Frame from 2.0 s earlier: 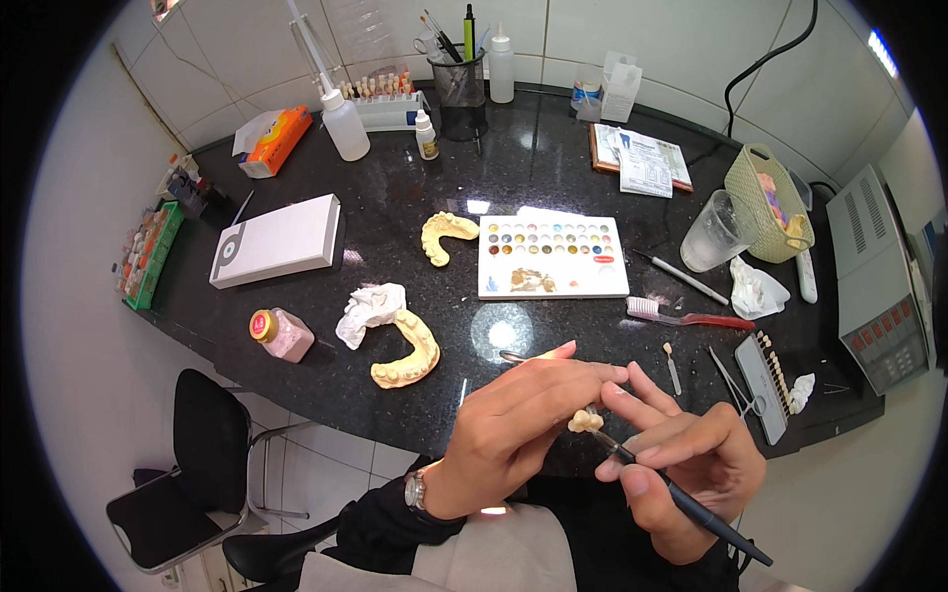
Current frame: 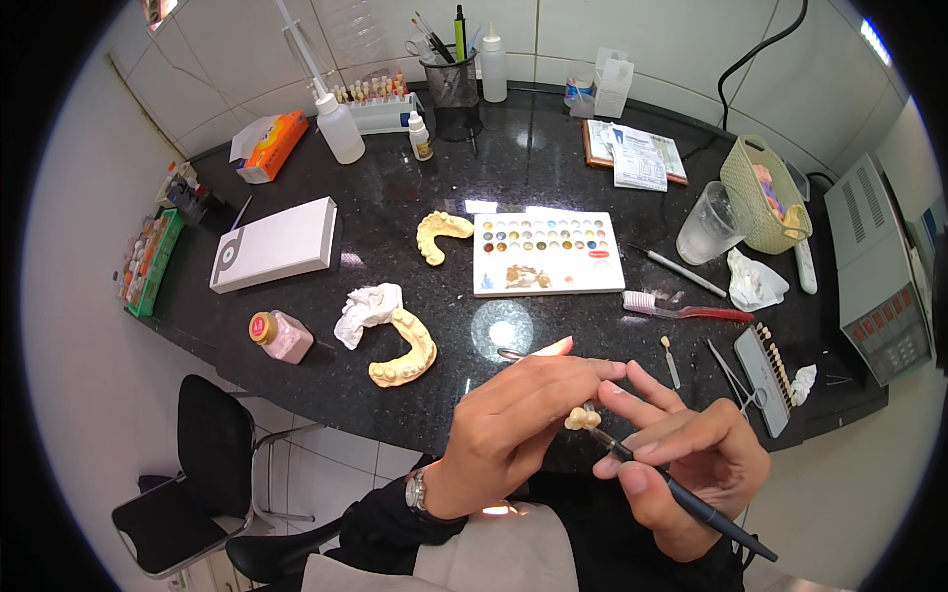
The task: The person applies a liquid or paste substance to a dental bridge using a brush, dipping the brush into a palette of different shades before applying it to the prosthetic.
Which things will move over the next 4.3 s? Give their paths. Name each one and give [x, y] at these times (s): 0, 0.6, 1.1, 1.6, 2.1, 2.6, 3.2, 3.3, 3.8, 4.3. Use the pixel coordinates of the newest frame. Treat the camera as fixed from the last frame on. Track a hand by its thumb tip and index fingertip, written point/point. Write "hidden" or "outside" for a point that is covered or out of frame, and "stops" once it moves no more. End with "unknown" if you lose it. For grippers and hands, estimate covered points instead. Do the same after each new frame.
dark-handled fine brush: [687, 499] [687, 499] [692, 498] [744, 457] [715, 451] [691, 464] [618, 220] [595, 196] [566, 185] [563, 184]
ivory dental bridge on a metal holder: [582, 419] [582, 418] [575, 406] [568, 394] [561, 388] [555, 389] [435, 343] [431, 345] [446, 350] [447, 348]
right hand: [625, 465]/[663, 444] [627, 463]/[662, 445] [630, 468]/[667, 443] [728, 422]/[736, 402] [674, 423]/[686, 407] [637, 434]/[663, 406] [543, 236]/[550, 233] [524, 229]/[537, 225] [515, 226]/[526, 224] [512, 226]/[524, 224]

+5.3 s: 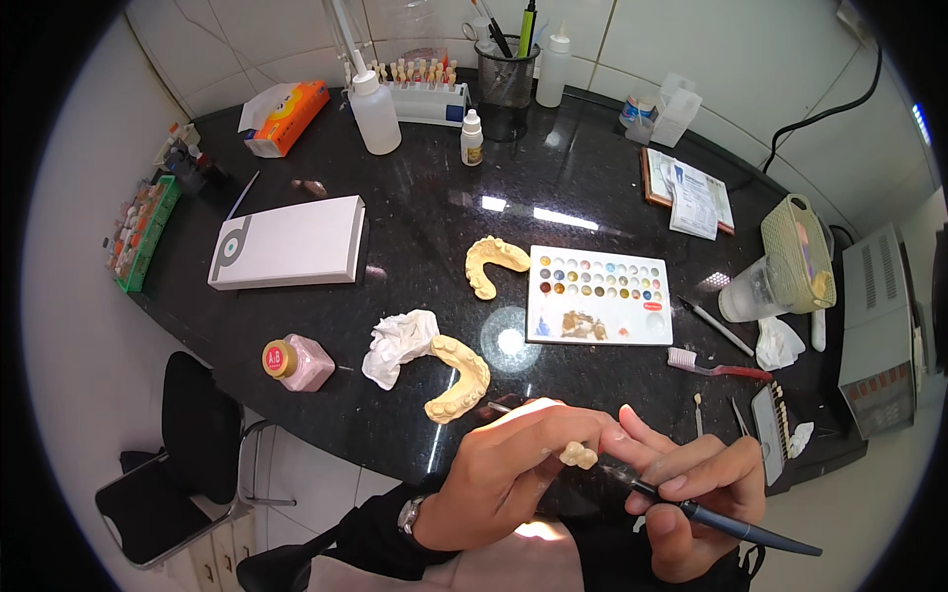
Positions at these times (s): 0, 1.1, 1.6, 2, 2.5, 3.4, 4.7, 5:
dark-handled fine brush: [705, 517] [717, 541] [717, 538] [715, 537] [714, 535] [717, 524] [769, 513] [763, 572]
ivory dental bridge on a metal holder: [578, 456] [592, 466] [591, 464] [589, 462] [589, 461] [599, 455] [682, 429] [706, 490]
left hand: [579, 451]/[599, 429] [604, 468]/[609, 439] [598, 466]/[611, 440] [578, 460]/[614, 436] [580, 459]/[617, 434] [611, 457]/[614, 434] [687, 447]/[692, 447] [703, 497]/[712, 498]
right hand: [661, 514]/[686, 469] [662, 526]/[690, 492] [664, 525]/[692, 489] [661, 525]/[689, 491] [662, 521]/[690, 488] [683, 513]/[705, 476] [763, 482]/[765, 466] [750, 547]/[760, 533]

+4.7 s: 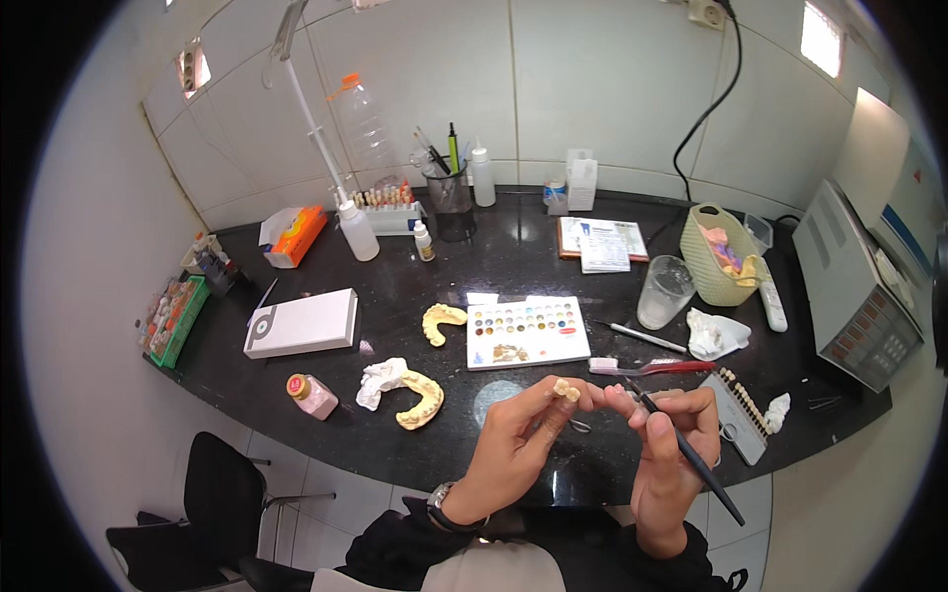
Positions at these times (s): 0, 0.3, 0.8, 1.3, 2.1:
dark-handled fine brush: [687, 451] [721, 520] [702, 552] [693, 547] [685, 544]
ivory dental bridge on a metal holder: [566, 391] [625, 450] [627, 475] [619, 470] [618, 464]
left hand: [573, 403]/[586, 407] [623, 457]/[639, 460] [626, 475]/[643, 466] [618, 469]/[633, 461] [609, 469]/[633, 455]
right hand: [655, 417]/[664, 409] [683, 491]/[695, 477] [662, 523]/[679, 511] [651, 516]/[670, 502] [638, 513]/[659, 497]

